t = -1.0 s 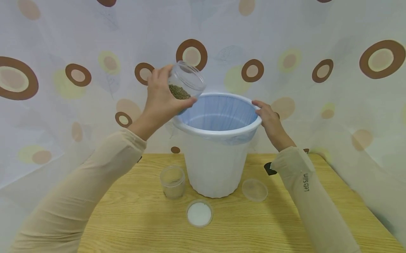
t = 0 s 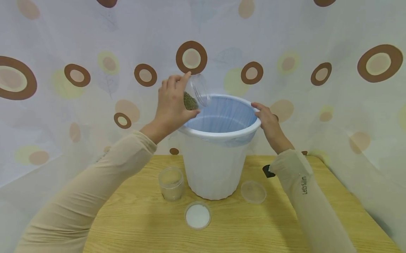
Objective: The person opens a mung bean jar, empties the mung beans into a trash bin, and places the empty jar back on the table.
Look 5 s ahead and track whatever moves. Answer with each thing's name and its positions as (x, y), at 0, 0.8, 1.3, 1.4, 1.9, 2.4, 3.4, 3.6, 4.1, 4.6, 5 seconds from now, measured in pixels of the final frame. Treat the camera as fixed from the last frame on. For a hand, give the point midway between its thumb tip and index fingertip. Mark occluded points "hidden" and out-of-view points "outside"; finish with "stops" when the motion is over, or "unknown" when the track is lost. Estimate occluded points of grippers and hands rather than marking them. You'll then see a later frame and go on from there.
left hand: (200, 94) (206, 101) stops

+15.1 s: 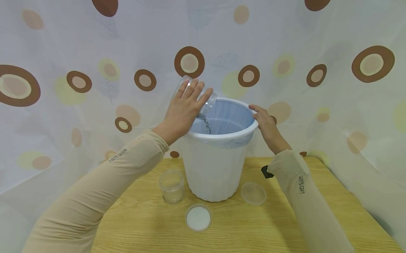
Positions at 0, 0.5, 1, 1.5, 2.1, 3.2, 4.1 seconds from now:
clear plastic mung bean jar: (193, 98) (194, 97) (193, 97) (192, 98) (193, 88) (194, 96) (194, 97)
left hand: (204, 100) (204, 100) (205, 100) (204, 100) (203, 91) (205, 96) (205, 97)

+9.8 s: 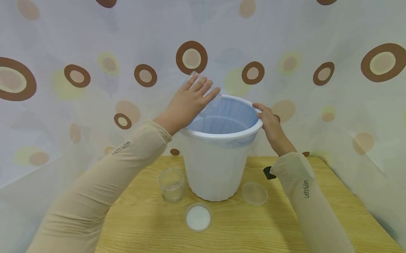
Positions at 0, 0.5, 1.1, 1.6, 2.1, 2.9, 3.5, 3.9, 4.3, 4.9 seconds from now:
clear plastic mung bean jar: (199, 94) (200, 93) (203, 95) (201, 98) (201, 88) (196, 95) (191, 94) (189, 94) (186, 95) (181, 93)
left hand: (212, 96) (213, 99) (216, 104) (213, 102) (212, 94) (206, 96) (204, 97) (201, 98) (198, 96) (192, 93)

